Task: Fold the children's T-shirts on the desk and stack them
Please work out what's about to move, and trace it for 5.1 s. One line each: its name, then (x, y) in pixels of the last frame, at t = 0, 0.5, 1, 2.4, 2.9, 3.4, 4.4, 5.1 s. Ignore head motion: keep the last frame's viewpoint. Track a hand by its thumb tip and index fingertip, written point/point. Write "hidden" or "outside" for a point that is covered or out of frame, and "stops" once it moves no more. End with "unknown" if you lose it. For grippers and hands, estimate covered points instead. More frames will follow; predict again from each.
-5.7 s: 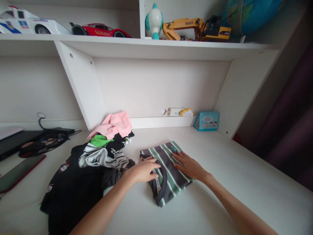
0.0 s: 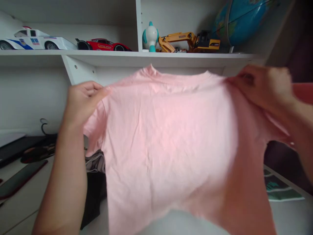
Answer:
pink T-shirt with lettering: (176, 147) (174, 183) (174, 182) (178, 180) (187, 175) (190, 178) (181, 181) (179, 182)
left hand: (109, 92)/(104, 95) (149, 147)/(150, 141) unknown
right hand: (233, 81)/(239, 77) (179, 142)/(177, 137) (172, 168)/(172, 156) outside/(128, 229) (179, 199)/(181, 203) (192, 211)/(187, 209) (176, 194)/(168, 178) (197, 145)/(200, 144)

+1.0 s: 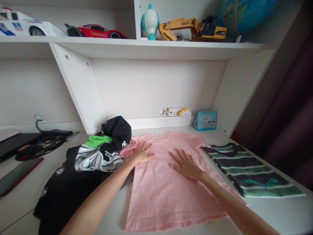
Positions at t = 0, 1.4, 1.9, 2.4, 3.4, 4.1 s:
pink T-shirt with lettering: (174, 180) (178, 178) (187, 174) (190, 175) (181, 178) (178, 178)
right hand: (172, 166)/(171, 153) (120, 234)/(126, 228) (180, 199)/(182, 203) (192, 209)/(187, 207) (177, 193)/(167, 177) (197, 142)/(200, 140)

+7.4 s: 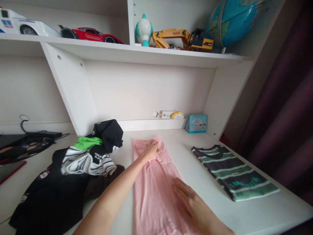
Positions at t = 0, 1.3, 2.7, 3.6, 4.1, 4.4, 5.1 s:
pink T-shirt with lettering: (157, 186) (159, 206) (155, 153) (162, 174) (159, 185) (161, 182) (169, 183)
left hand: (159, 150)/(159, 143) (138, 222)/(149, 207) (137, 138)/(138, 132) (161, 162)/(164, 158) (159, 170)/(158, 155) (146, 165)/(143, 154) (147, 182)/(149, 168)
right hand: (180, 202)/(171, 188) (207, 204)/(199, 202) (168, 133)/(171, 134) (174, 182)/(172, 172) (172, 176)/(169, 164) (173, 164)/(173, 156) (182, 165)/(181, 165)

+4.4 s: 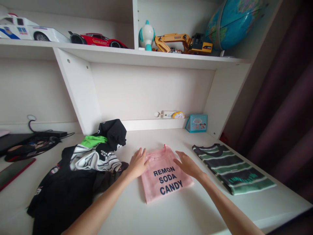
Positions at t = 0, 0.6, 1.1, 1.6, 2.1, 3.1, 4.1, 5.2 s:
pink T-shirt with lettering: (165, 175) (173, 177) (235, 156) (233, 165) (228, 172) stops
black T-shirt with white print: (112, 134) (112, 134) (112, 134) (112, 134) (112, 134) (125, 152) (169, 160) (177, 138)
left hand: (149, 161)/(146, 151) (151, 176)/(152, 164) (213, 160)/(205, 145) (223, 176)/(211, 157) (147, 139)/(147, 132) (145, 177)/(149, 175) (136, 160)/(141, 154) (152, 146)/(155, 141)
right hand: (175, 160)/(175, 153) (183, 161)/(182, 161) (239, 144)/(238, 142) (236, 155)/(238, 149) unknown

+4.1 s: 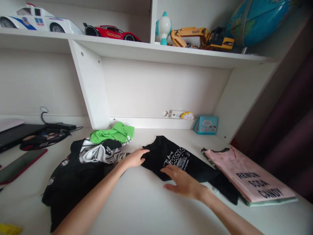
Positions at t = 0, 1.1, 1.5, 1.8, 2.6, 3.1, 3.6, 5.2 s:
black T-shirt with white print: (179, 162) (193, 141) (192, 117) (220, 107) (170, 176) (172, 179) (172, 179) (183, 177)
left hand: (143, 158)/(148, 152) (162, 146)/(165, 141) (144, 95)/(145, 97) (132, 64)/(132, 62) (142, 127)/(144, 122) (156, 154)/(156, 147) (157, 149)/(156, 143) (153, 125)/(151, 126)
right hand: (169, 180)/(165, 172) (205, 101)/(204, 105) unknown

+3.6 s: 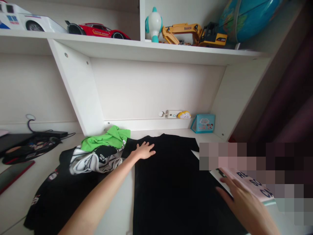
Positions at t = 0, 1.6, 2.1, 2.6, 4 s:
black T-shirt with white print: (174, 186) (183, 182) (184, 182) (182, 181) (172, 173)
left hand: (155, 152)/(154, 146) (149, 127)/(148, 129) (145, 136)/(145, 133) (141, 141)/(141, 137) (141, 139)/(139, 138)

